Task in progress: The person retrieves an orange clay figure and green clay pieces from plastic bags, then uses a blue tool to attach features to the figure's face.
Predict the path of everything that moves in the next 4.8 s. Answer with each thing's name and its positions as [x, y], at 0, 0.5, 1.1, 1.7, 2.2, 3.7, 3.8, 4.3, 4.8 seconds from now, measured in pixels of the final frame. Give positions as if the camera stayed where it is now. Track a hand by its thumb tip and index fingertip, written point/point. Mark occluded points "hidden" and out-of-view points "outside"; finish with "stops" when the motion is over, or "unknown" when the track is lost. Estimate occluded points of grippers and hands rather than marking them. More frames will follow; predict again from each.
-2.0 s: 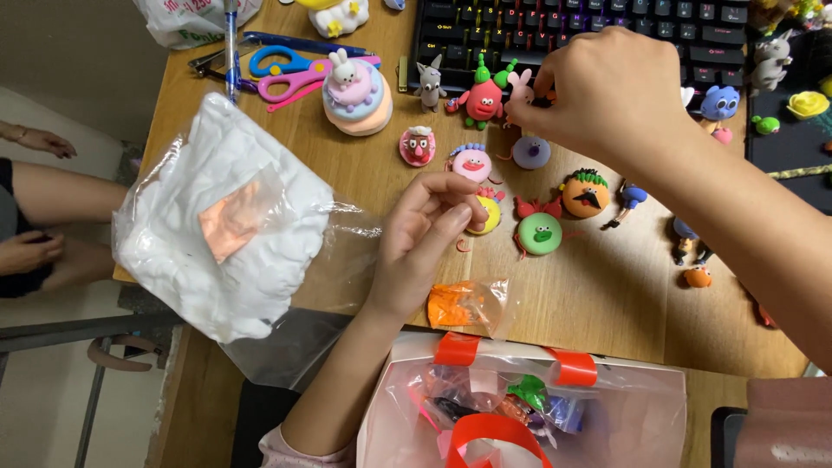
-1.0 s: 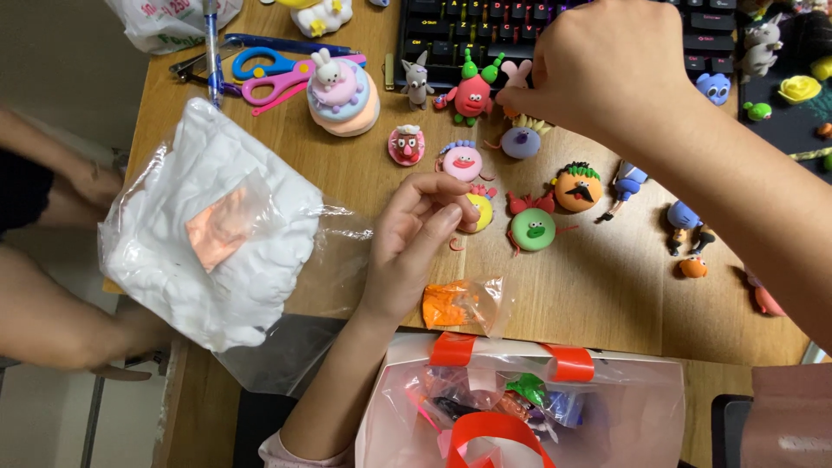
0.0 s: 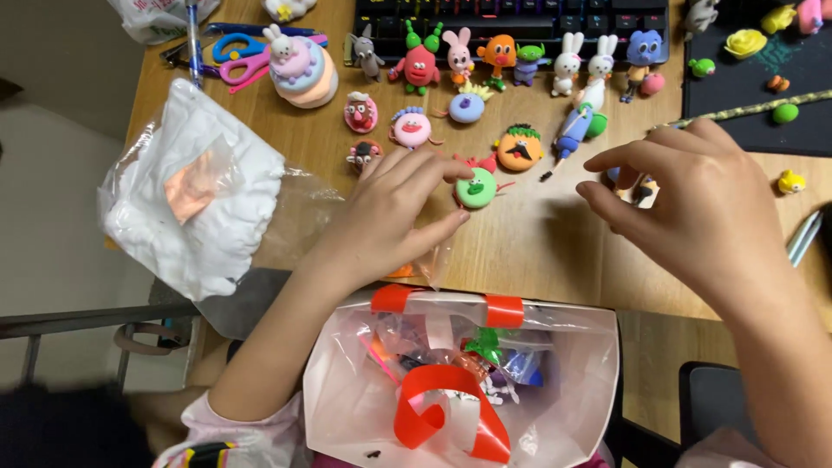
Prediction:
small orange clay head: [630, 223] [630, 223] [630, 223] outside outside stops
left hand: [461, 215]/[467, 181] [484, 208]/[482, 169] [489, 212]/[491, 168] [493, 229]/[488, 192] [496, 235]/[496, 202] [624, 152]/[589, 123] [622, 162]/[593, 136] [602, 185]/[604, 151] [563, 109]/[589, 108]
right hand: [589, 184]/[597, 176] [695, 228]/[705, 222] [626, 237]/[662, 227] outside [696, 282]/[789, 210] [697, 268]/[751, 228] stops

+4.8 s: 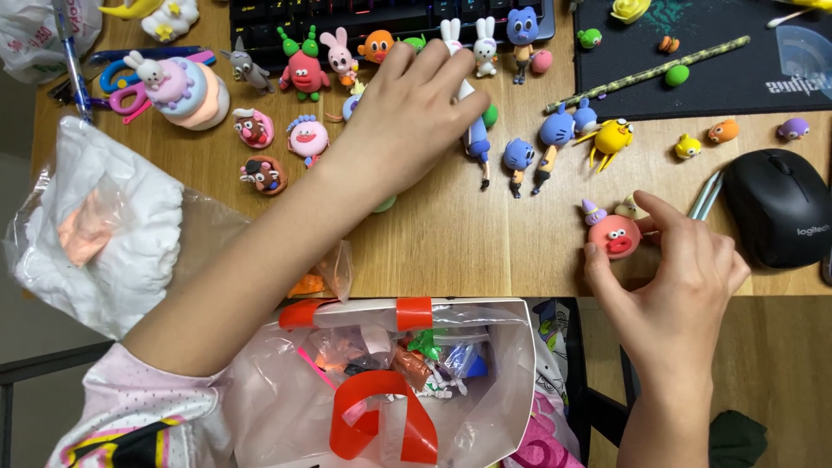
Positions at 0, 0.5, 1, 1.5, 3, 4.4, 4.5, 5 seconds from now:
round pink clay face with red lips and cone hats: [614, 235] [613, 238] [610, 223] [598, 211] stops
small plastic bag of orange clay: [316, 279] [316, 279] [316, 279] [316, 279] [295, 256] [340, 317] [339, 318] [320, 311]
left hand: [441, 104]/[463, 100] [493, 99]/[479, 118] [499, 90]/[494, 112] [455, 113]/[463, 128] [281, 263]/[275, 233] [335, 294]/[342, 293] [333, 297]/[339, 291] [308, 292]/[304, 282]
right hand: [598, 245]/[641, 200] [597, 246]/[639, 202] [591, 227]/[637, 189] [577, 223]/[640, 181] [337, 244]/[318, 224] [355, 297]/[357, 287] [352, 296]/[354, 290] [326, 280]/[332, 281]

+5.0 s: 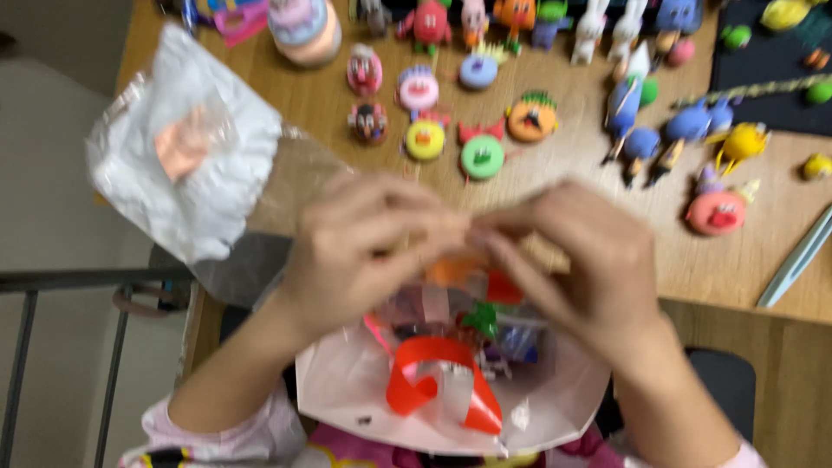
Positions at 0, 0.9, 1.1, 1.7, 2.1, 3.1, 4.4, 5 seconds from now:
small plastic bag of green clay: [480, 320] [491, 316] [500, 354] [518, 320] [510, 294] [739, 390] [565, 281] [547, 176]
plastic bag with flat slab of green clay: hidden hidden hidden hidden hidden [565, 373] [486, 324] [486, 324]
left hand: [459, 239]/[458, 228] [412, 315]/[411, 319] [403, 308]/[421, 335] [439, 389]/[445, 380] [417, 433]/[403, 448] [457, 424]/[456, 403] [414, 375]/[427, 344] [424, 364]/[442, 345]
right hand: [478, 231]/[484, 232] [534, 339]/[525, 371] [558, 370]/[548, 374] [538, 361]/[551, 360] [553, 337]/[563, 335] [700, 402]/[634, 377] [581, 293]/[550, 298] [565, 189]/[541, 194]

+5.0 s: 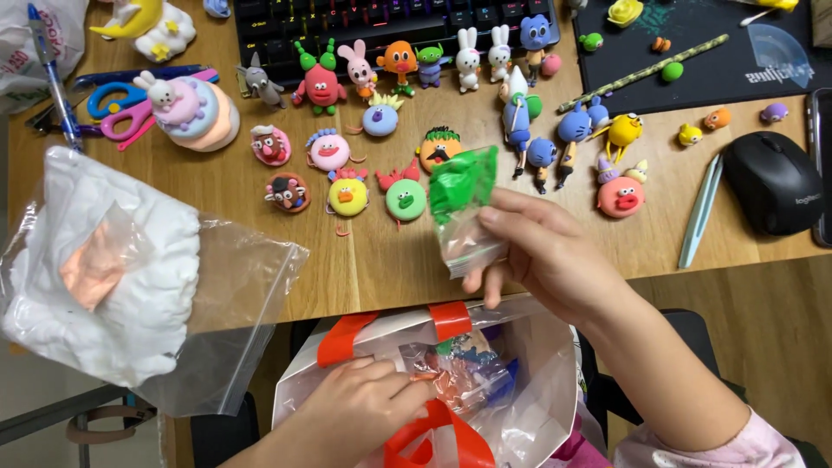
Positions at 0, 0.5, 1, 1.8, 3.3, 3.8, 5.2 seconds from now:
small plastic bag of green clay: [465, 205] [464, 210] [448, 244] [396, 145] [349, 115] [349, 117] [345, 125]
green clay ball: [672, 72] [672, 72] [672, 72] [672, 72] [626, 194] [639, 187] [781, 60]
left hand: [408, 411]/[420, 386] [416, 446]/[415, 413] [432, 400]/[446, 370] [411, 153]/[429, 127] [367, 111]/[378, 95] [371, 112]/[381, 98] [365, 120]/[349, 92]
right hand: [481, 219]/[463, 226] [481, 216]/[466, 233] [473, 251]/[447, 218] [693, 81]/[695, 89] [633, 213]/[614, 177] [662, 183]/[621, 199] [770, 63]/[801, 43]

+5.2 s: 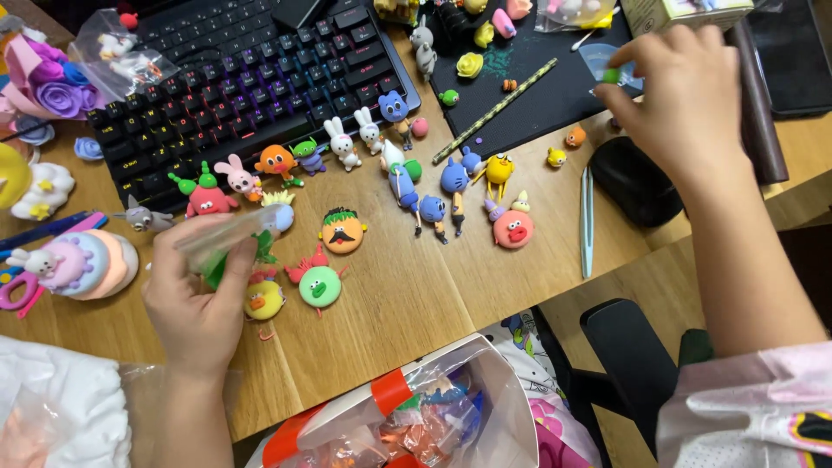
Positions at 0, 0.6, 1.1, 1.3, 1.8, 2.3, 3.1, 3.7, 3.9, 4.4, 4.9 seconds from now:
small plastic bag of green clay: [227, 250] [281, 282] [327, 392] [358, 315] [394, 371] [395, 388] [377, 352] [372, 339] [357, 352] [355, 332] [325, 324]
green clay ball: [611, 77] [508, 112] stops
left hand: [246, 239]/[222, 218] [286, 277]/[280, 256] [331, 395]/[334, 355] [341, 387]/[283, 344] [392, 403]/[377, 422] [397, 411]/[384, 429] [423, 420]/[351, 316] [398, 351]/[383, 309] [375, 342]/[385, 310] [331, 334]/[354, 288] [341, 339]/[345, 289]
right hand: [600, 84]/[617, 64] [418, 306]/[417, 241] [400, 378]/[392, 370] [411, 345]/[418, 347] [397, 428]/[412, 415] [403, 404]/[439, 418] [403, 350]/[437, 367] [413, 321]/[427, 330] [407, 361]/[406, 307] [368, 368]/[363, 313] [424, 348]/[417, 282]

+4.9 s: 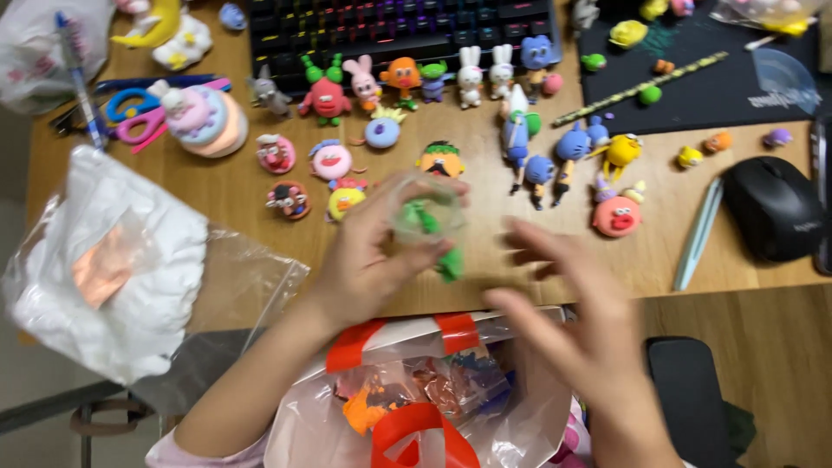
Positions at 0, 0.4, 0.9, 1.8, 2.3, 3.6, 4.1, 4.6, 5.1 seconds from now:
small plastic bag of green clay: [432, 227] [416, 193] [427, 136] [411, 131] [420, 134] [426, 143] [420, 166] stops
light blue tweezers: [698, 235] [701, 225] [707, 182] [614, 69] [573, 138] [530, 155] [537, 162] [527, 160] [522, 156]
left hand: [448, 244]/[457, 203] [433, 209]/[439, 153] [425, 143]/[443, 103] [438, 155]/[417, 86] [445, 153]/[430, 92] [432, 172]/[432, 116] [430, 180]/[440, 137] [431, 183]/[445, 142] [432, 188]/[446, 142]
right hand: [505, 292]/[520, 225] [685, 244]/[714, 220] [713, 216]/[732, 183] [593, 104]/[583, 30] [534, 150]/[499, 144] [493, 161]/[500, 143] [504, 168]/[512, 152] [487, 168]/[492, 154] [484, 169]/[488, 153]

